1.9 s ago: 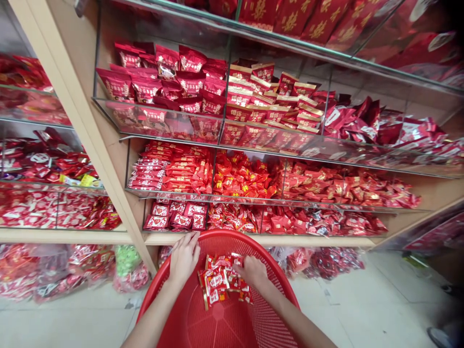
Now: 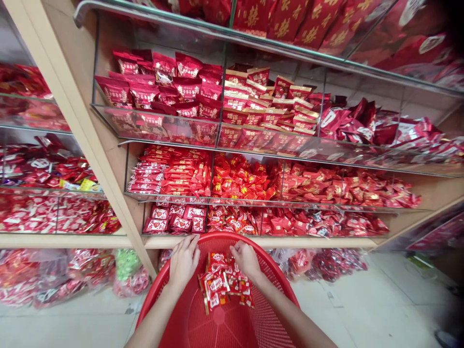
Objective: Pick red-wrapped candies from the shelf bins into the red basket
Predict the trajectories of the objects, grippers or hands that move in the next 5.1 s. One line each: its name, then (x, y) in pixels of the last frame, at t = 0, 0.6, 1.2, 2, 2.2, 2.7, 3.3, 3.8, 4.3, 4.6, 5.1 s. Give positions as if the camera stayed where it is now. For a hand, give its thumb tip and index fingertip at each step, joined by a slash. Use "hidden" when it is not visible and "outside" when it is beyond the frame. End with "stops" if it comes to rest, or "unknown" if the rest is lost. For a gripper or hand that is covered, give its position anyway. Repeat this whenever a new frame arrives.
red and white candy packet: hidden hidden hidden hidden hidden hidden hidden (240, 303) (235, 305) (232, 299) (231, 300)
right hand: (233, 246)/(235, 255) (235, 228)/(242, 225) (232, 225)/(239, 225) (238, 267)/(239, 257) (236, 265)/(237, 252) (240, 222)/(243, 220) (253, 227)/(253, 228) (247, 297)/(253, 306) (241, 299)/(246, 306) (235, 293)/(243, 297) (237, 297)/(237, 301)

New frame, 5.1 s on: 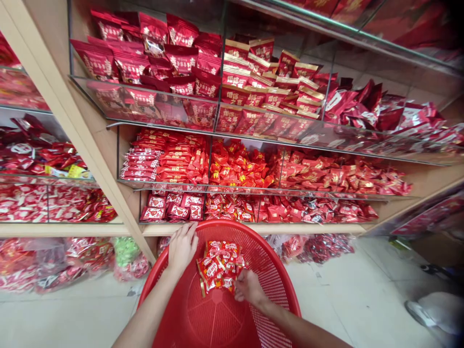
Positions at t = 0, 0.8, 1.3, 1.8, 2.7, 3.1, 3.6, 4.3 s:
red plastic basket: (218, 292) (220, 292) (217, 282) (218, 285) (218, 291) stops
right hand: (234, 279)/(234, 283) (216, 319)/(212, 309) (236, 234)/(236, 240) (253, 209)/(251, 209) (242, 285)/(229, 282) (228, 282)/(223, 274) (208, 277)/(203, 273) (210, 283)/(205, 274)

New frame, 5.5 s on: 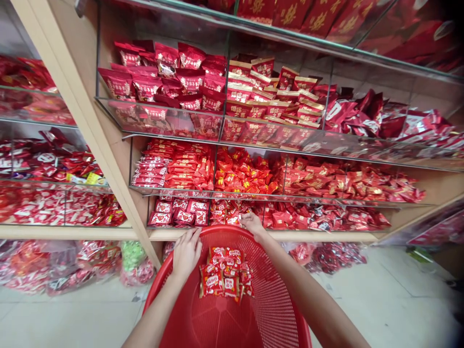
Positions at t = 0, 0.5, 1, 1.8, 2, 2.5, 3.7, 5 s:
red and white candy packet: (235, 220) (234, 240) (227, 272) hidden hidden hidden hidden hidden
red and white candy packet: hidden hidden hidden hidden hidden (234, 256) (229, 273) hidden
right hand: (237, 217)/(243, 218) (248, 241)/(252, 243) (223, 266)/(227, 271) (251, 222)/(245, 214) (250, 223)/(243, 214) (243, 262)/(234, 246) (237, 286)/(233, 283) (251, 225)/(252, 229)

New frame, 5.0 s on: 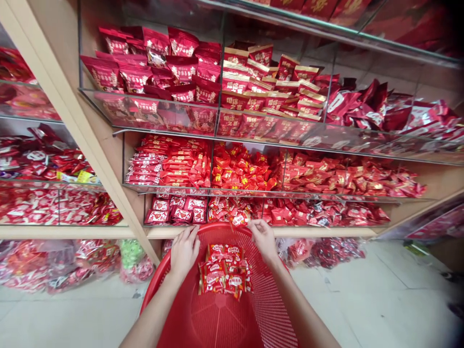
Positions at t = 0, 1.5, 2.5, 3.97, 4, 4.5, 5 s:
red plastic basket: (221, 295) (222, 296) (222, 296) (220, 288) (220, 289) (214, 283) (218, 275)
red and white candy packet: (240, 219) (223, 257) (228, 263) hidden hidden hidden hidden
left hand: (196, 238)/(200, 226) (219, 243)/(220, 250) (229, 262)/(223, 262) (218, 242)/(216, 249) (215, 238)/(213, 246) (199, 235)/(197, 237) (199, 235)/(198, 236)
right hand: (250, 222)/(250, 226) (233, 261)/(230, 274) (241, 266)/(242, 263) (237, 226)/(238, 227) (236, 223)/(237, 223) (220, 205)/(221, 198) (211, 204)/(214, 202)

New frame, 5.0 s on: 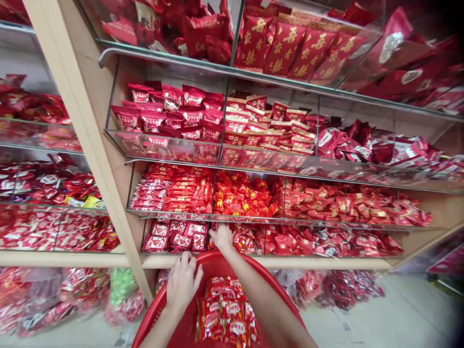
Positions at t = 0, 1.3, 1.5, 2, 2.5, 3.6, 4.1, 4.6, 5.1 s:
red plastic basket: (219, 317) outside outside outside outside outside outside (211, 346) (208, 335)
red and white candy packet: hidden (234, 326) (229, 333) (224, 337) (210, 332) stops
red and white candy packet: hidden hidden hidden hidden hidden (238, 241) (213, 284) (212, 297) (212, 297)
left hand: (199, 265)/(198, 266) (193, 291)/(192, 291) (196, 291)/(194, 291) (193, 291)/(192, 291) (187, 288)/(183, 285) (177, 288)/(176, 285) (184, 286)/(183, 284) (178, 288)/(179, 283) (180, 293)/(183, 285)
right hand: (212, 230)/(216, 228) (232, 330)/(223, 303) (230, 339)/(216, 311) (216, 337)/(216, 313) (231, 285)/(223, 285) (239, 236)/(235, 235) (224, 280)/(222, 280) (226, 261)/(222, 259) (214, 235)/(213, 237)

